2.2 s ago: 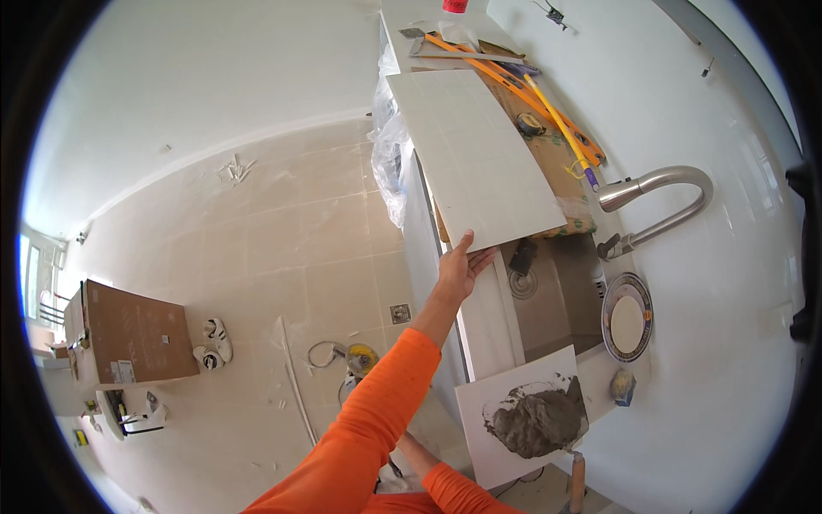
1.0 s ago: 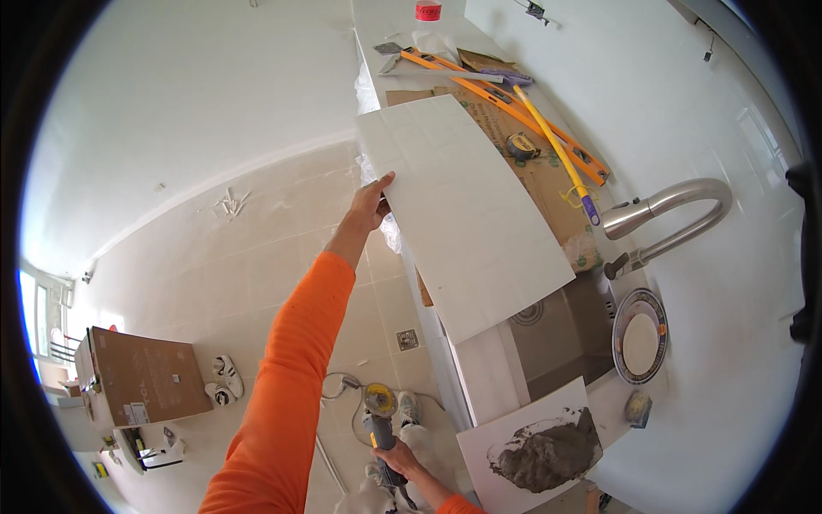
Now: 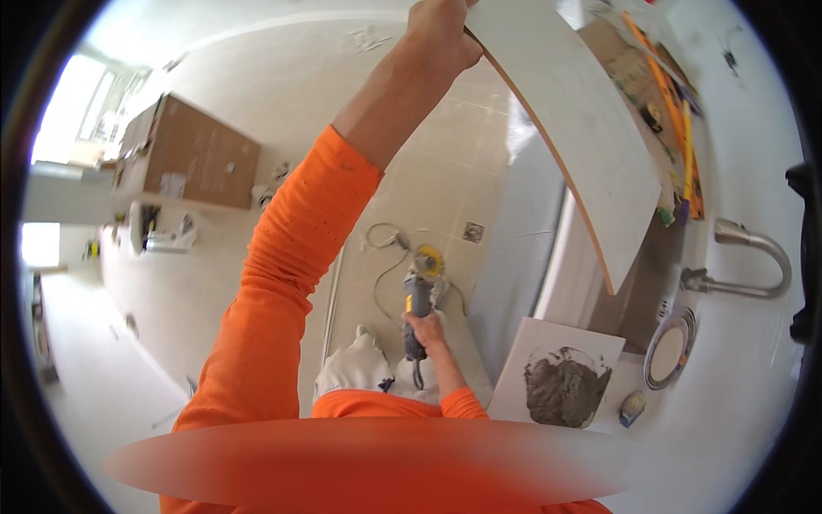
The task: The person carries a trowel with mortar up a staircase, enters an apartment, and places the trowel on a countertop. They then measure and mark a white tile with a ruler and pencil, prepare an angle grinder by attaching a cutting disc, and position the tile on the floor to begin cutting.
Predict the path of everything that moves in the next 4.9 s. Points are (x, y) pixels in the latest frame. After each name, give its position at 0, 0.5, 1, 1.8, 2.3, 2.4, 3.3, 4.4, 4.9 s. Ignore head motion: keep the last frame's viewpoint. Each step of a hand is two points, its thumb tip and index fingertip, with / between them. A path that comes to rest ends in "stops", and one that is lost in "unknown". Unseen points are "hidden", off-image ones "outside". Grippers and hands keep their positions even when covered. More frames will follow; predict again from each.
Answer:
large white tile: (584, 128) (231, 159) (386, 84) (465, 43) (444, 63) (428, 75) (284, 177) (245, 352) (303, 341)
gray angle grinder with yellow disc: (419, 298) (388, 313) (423, 226) hidden hidden hidden (567, 82) (413, 232) (388, 293)
brown cardboard sheet with green print: (632, 96) (339, 87) (546, 26) (612, 7) (645, 16) (644, 18) (626, 26) (533, 118) hidden
left hand: (475, 10)/(471, 6) (172, 177)/(178, 164) (262, 94)/(278, 84) (290, 46)/(313, 39) (277, 75)/(298, 69) (268, 86)/(290, 79) (183, 219)/(202, 205) (230, 381)/(236, 372) (304, 364)/(308, 360)
right hand: (404, 312)/(411, 310) (375, 332)/(383, 331) (410, 243)/(427, 236) (518, 85)/(527, 82) (544, 67)/(550, 63) (539, 69)/(546, 64) (569, 54)/(566, 58) (405, 249)/(415, 252) (389, 307)/(397, 303)

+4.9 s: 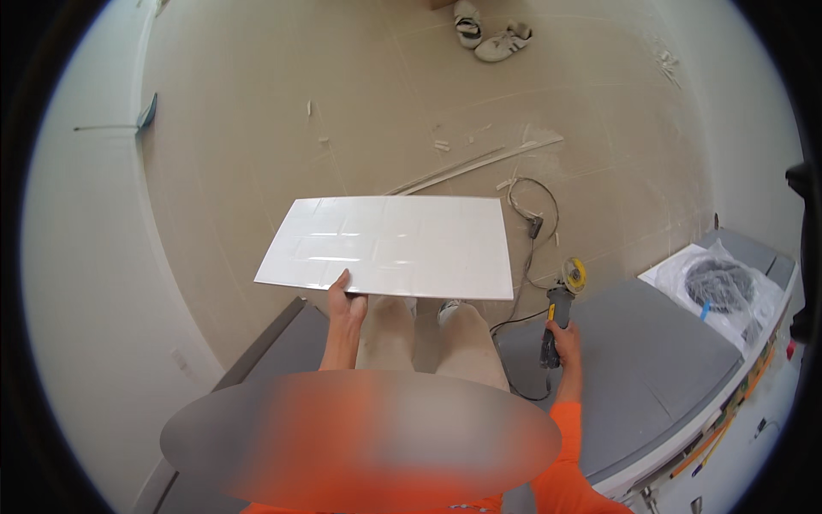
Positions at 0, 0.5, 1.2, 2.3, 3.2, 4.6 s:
large white tile: (392, 247) (418, 196) (426, 187) (431, 189) stops
gray angle grinder with yellow disc: (560, 306) (531, 246) (521, 239) (508, 233) (468, 253) (409, 277)
left hand: (344, 269)/(347, 261) (396, 224)/(398, 219) (418, 215)/(420, 209) (443, 210)/(449, 207) (448, 252)/(456, 251) (393, 279)/(417, 274)
right hand: (548, 322)/(553, 323) (521, 259)/(528, 259) (511, 249)/(517, 248) (500, 242)/(503, 238) (461, 265)/(461, 258) (410, 302)/(405, 293)

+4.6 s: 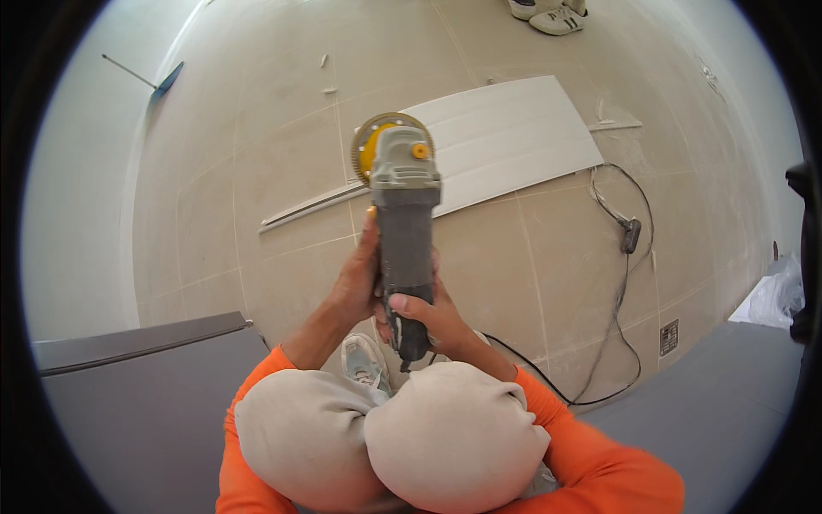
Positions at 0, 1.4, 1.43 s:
gray angle grinder with yellow disc: (406, 225) (393, 136) (394, 132)
left hand: (358, 209)/(430, 227) (360, 150)/(369, 171) (362, 143)/(370, 163)
right hand: (394, 296)/(386, 279) (395, 178)/(416, 165) (396, 174)/(416, 162)

